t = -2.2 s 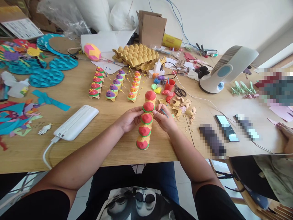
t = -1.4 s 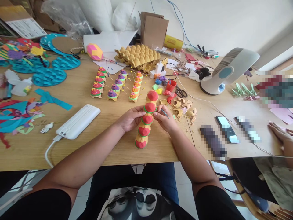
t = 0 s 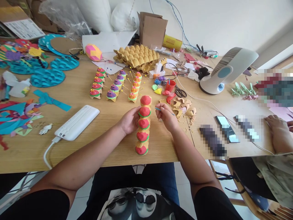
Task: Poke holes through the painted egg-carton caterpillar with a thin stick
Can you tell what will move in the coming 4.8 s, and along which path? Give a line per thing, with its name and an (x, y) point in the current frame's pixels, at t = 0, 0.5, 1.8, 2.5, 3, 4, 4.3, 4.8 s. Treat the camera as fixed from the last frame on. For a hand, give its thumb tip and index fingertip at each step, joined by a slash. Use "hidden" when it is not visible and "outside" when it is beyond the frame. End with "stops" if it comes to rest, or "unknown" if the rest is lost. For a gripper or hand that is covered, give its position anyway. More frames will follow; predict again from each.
right hand: (160, 107)/(157, 108) (157, 111)/(156, 111) (154, 112)/(155, 112) stops

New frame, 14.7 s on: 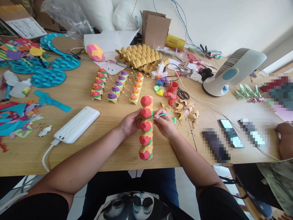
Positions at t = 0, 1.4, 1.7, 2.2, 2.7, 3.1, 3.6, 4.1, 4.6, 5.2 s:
right hand: (154, 116)/(157, 117) (153, 117)/(156, 118) (152, 117)/(154, 118) (153, 117)/(155, 118) (152, 117)/(155, 117) (153, 118)/(156, 118) (154, 117)/(156, 117) (150, 119)/(153, 120) (149, 119)/(153, 121) (152, 119)/(155, 121)

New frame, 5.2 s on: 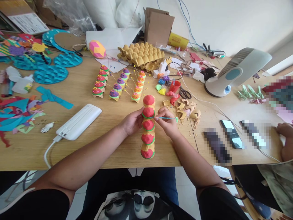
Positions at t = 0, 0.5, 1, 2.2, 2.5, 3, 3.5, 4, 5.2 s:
thin blue stick tool: (165, 118) (164, 113) (162, 111) (165, 111) (164, 111) (164, 111) (164, 111) stops
left hand: (145, 107)/(149, 110) (145, 107)/(150, 110) (147, 111)/(152, 112) (145, 107)/(153, 114) (150, 114)/(153, 113) (151, 114)/(153, 114) (152, 117)/(153, 114) (151, 115)/(153, 113) (152, 117)/(153, 114)
right hand: (154, 117)/(157, 120) (160, 112)/(162, 114) (164, 110)/(163, 111) stops

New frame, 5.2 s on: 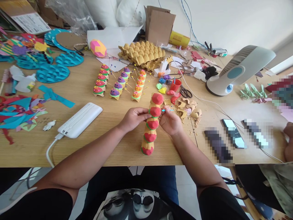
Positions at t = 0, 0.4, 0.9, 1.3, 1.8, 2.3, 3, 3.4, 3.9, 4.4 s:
red and green egg-carton caterpillar: (152, 125) (153, 125) (152, 124) (146, 122) (148, 120) stops
thin blue stick tool: (167, 110) (167, 111) (165, 111) (164, 111) (165, 116) (164, 115) (164, 118) stops
left hand: (153, 116)/(154, 113) (152, 118)/(154, 115) (146, 109)/(153, 114) (143, 103)/(149, 108) (146, 106)/(149, 108) (146, 106)/(149, 108) (145, 106)/(148, 108) (145, 106)/(148, 108) (146, 106)/(146, 110) (147, 108)/(147, 111)
right hand: (165, 108)/(166, 110) (165, 107)/(166, 109) (165, 107)/(165, 110) (162, 109)/(163, 111) (155, 114)/(155, 115) stops

